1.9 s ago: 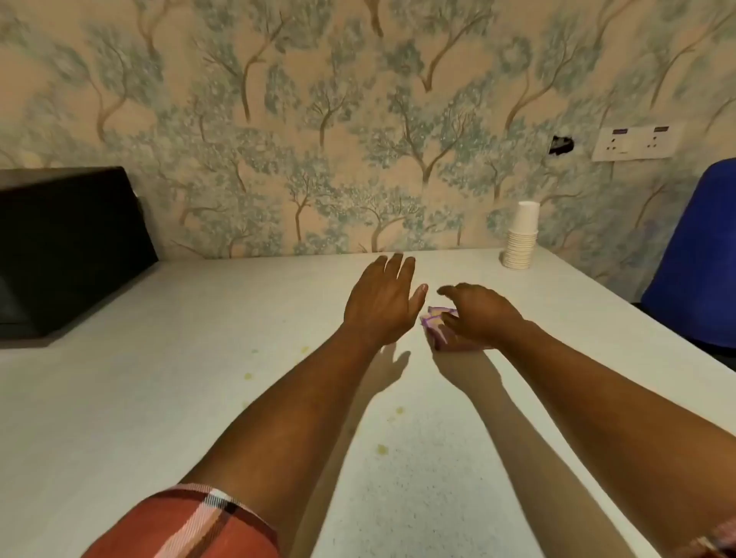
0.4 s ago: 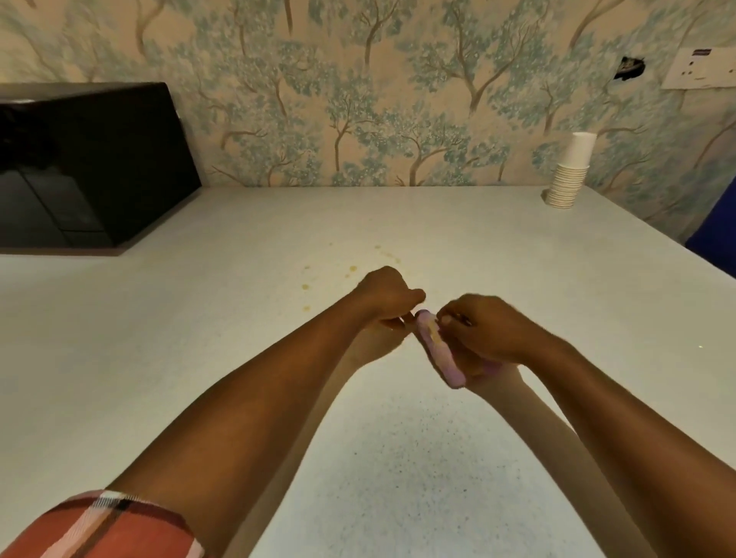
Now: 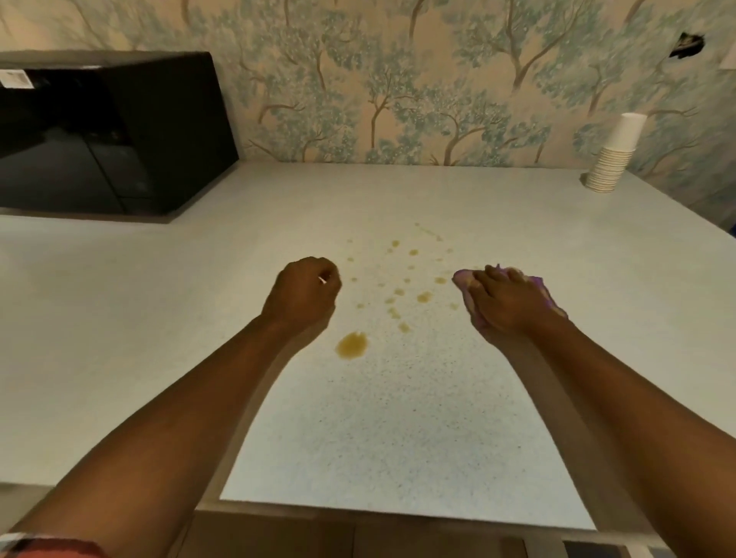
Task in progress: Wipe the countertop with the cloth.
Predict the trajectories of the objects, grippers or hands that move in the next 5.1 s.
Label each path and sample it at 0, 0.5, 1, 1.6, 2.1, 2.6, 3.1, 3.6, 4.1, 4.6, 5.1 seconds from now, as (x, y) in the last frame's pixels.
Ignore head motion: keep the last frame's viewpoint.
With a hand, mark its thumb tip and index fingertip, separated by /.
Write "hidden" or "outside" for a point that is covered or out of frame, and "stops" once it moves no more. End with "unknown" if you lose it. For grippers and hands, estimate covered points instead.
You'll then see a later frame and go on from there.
purple and yellow cloth: (506, 292) (468, 326) (378, 313) (429, 302) (419, 321) (456, 246) (391, 290) (472, 260) (454, 222) (431, 201) (367, 213)
left hand: (333, 276)/(338, 279) (278, 305)/(267, 280) (282, 304)/(269, 281) (286, 299)/(275, 278) (297, 277)/(285, 265) (298, 276)/(283, 261) (299, 275)/(284, 260) stops
right hand: (476, 286)/(476, 280) (438, 322)/(441, 316) (338, 318)/(351, 295) (393, 308)/(405, 290) (377, 328)/(378, 305) (424, 249)/(428, 239) (359, 303)/(352, 283) (441, 258)/(439, 252) (429, 225)/(424, 228) (415, 209)/(409, 206) (341, 224)/(333, 218)

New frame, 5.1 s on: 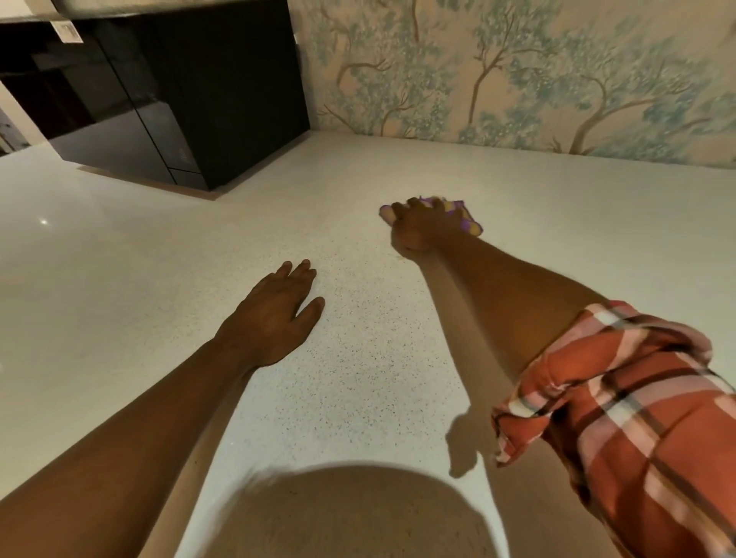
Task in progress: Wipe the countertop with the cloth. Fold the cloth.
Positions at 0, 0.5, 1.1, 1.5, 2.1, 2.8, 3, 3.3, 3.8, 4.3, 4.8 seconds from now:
purple and yellow cloth: (435, 216) (389, 263) (508, 311) (533, 251) (435, 309) (398, 375) (419, 347) (523, 423) (431, 520) (487, 531) (493, 537)
left hand: (318, 300)/(311, 266) (320, 299)/(314, 267) (316, 300)/(309, 268) (317, 299)/(310, 267) (315, 299)/(309, 269) (314, 304)/(306, 274) (312, 307)/(306, 276) (312, 310)/(304, 278) (310, 308)/(305, 289) (361, 322)/(375, 300) (516, 469)/(476, 443)
right hand: (396, 229)/(391, 217) (355, 282)/(349, 269) (460, 308)/(452, 284) (496, 258)/(485, 257) (393, 326)/(381, 295) (340, 380)/(362, 328) (368, 350)/(372, 317) (445, 394)/(494, 365) (354, 491)/(380, 432) outside outside

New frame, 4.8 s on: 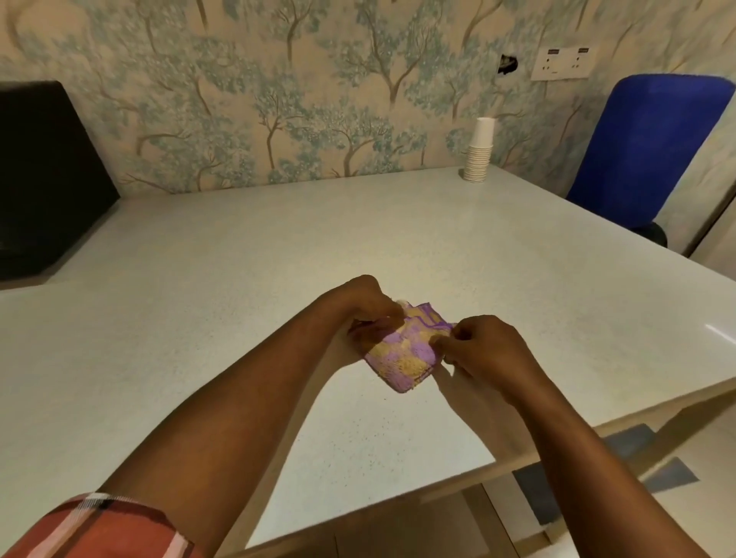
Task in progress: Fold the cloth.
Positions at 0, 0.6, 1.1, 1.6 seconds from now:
purple and yellow cloth: (407, 347) (437, 259) (454, 199) (443, 226)
left hand: (401, 315)/(380, 320) (409, 239)/(408, 244) (431, 189)/(435, 192) (439, 233)/(435, 239)
right hand: (435, 342)/(447, 359) (470, 239)/(471, 238) (475, 181)/(476, 181) (449, 235)/(447, 237)

